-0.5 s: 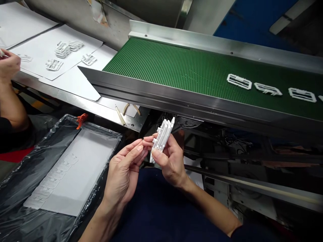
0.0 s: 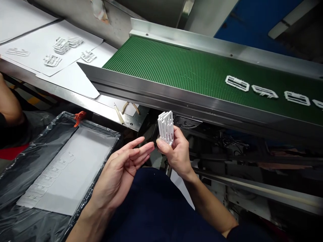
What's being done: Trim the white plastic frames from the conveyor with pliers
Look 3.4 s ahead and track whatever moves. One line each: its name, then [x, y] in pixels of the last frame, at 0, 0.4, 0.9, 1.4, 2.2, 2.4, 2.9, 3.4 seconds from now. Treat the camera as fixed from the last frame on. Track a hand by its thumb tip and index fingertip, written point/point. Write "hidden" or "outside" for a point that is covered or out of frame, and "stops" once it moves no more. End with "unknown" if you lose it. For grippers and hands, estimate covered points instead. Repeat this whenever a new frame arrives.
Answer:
stack of white plastic frames: [166, 128] [162, 130] [157, 130] [154, 132] [152, 133] [152, 132] [149, 131] [143, 131]
left hand: [140, 149]/[143, 138] [140, 146]/[144, 138] [138, 149]/[144, 139] [134, 152]/[139, 139] [132, 152]/[139, 143] [131, 151]/[141, 142] [130, 152]/[139, 144] [127, 152]/[130, 146]
right hand: [157, 140]/[162, 129] [154, 141]/[159, 130] [149, 142]/[154, 131] [146, 143]/[153, 131] [143, 144]/[151, 131] [142, 144]/[150, 130] [141, 141]/[148, 131] [135, 142]/[144, 129]

